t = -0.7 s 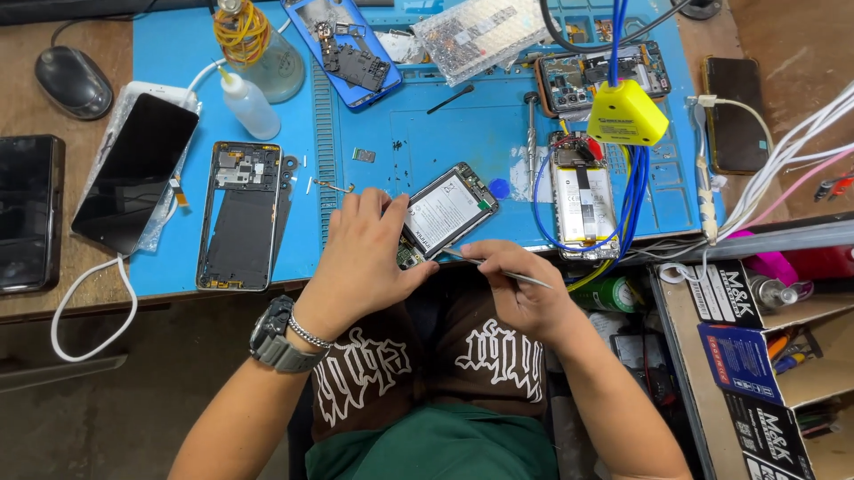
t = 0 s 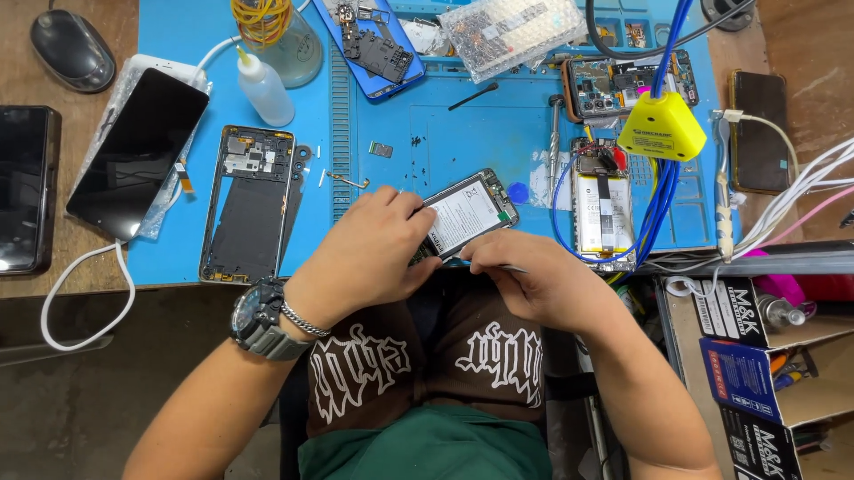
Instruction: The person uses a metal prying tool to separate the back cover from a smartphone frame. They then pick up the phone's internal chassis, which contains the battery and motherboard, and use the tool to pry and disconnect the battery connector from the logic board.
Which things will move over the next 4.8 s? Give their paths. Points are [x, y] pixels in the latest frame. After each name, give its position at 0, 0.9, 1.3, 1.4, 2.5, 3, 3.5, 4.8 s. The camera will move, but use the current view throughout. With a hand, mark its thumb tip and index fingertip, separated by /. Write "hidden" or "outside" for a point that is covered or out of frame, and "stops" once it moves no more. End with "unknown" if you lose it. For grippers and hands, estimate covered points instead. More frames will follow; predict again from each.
silver phone battery with white label: [462, 215] [462, 214] [467, 215] [465, 215] [463, 216] [466, 213] [466, 211] [443, 157]
metal prying tool: [507, 267] [484, 288] [504, 298] [506, 287] [501, 304] [506, 301] [511, 299] [504, 267]
left hand: [431, 265]/[427, 217] [438, 262]/[418, 239] [440, 265]/[424, 240] [441, 265]/[422, 242] [445, 265]/[417, 241] [447, 258]/[418, 241] [444, 265]/[422, 242] [410, 174]/[417, 162]
right hand: [483, 262]/[475, 272] [475, 306]/[470, 307] [491, 305]/[480, 298] [491, 288]/[480, 288] [477, 284]/[467, 282] [460, 292]/[455, 299] [495, 276]/[480, 274] [496, 262]/[481, 233]

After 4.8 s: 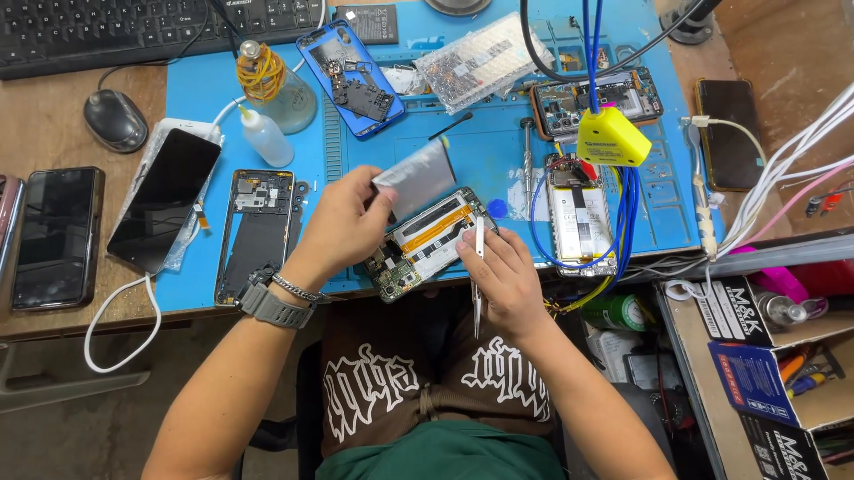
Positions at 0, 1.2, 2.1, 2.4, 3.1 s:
open smartphone chassis: [430, 243] [413, 247] [241, 229] [248, 230] [253, 232]
silver phone battery with white label: [416, 179] [494, 279] [471, 224] [448, 221] [464, 220]
metal prying tool: [478, 273] [566, 308] [523, 254] [490, 256] [669, 243]
left hand: [387, 196]/[394, 185] [435, 287]/[405, 225] [264, 274]/[204, 247] [273, 271]/[214, 246] [470, 282]/[472, 244]
right hand: [470, 268]/[455, 243] [531, 289]/[536, 267] [498, 236]/[498, 226] [468, 239]/[478, 228] [690, 232]/[669, 209]

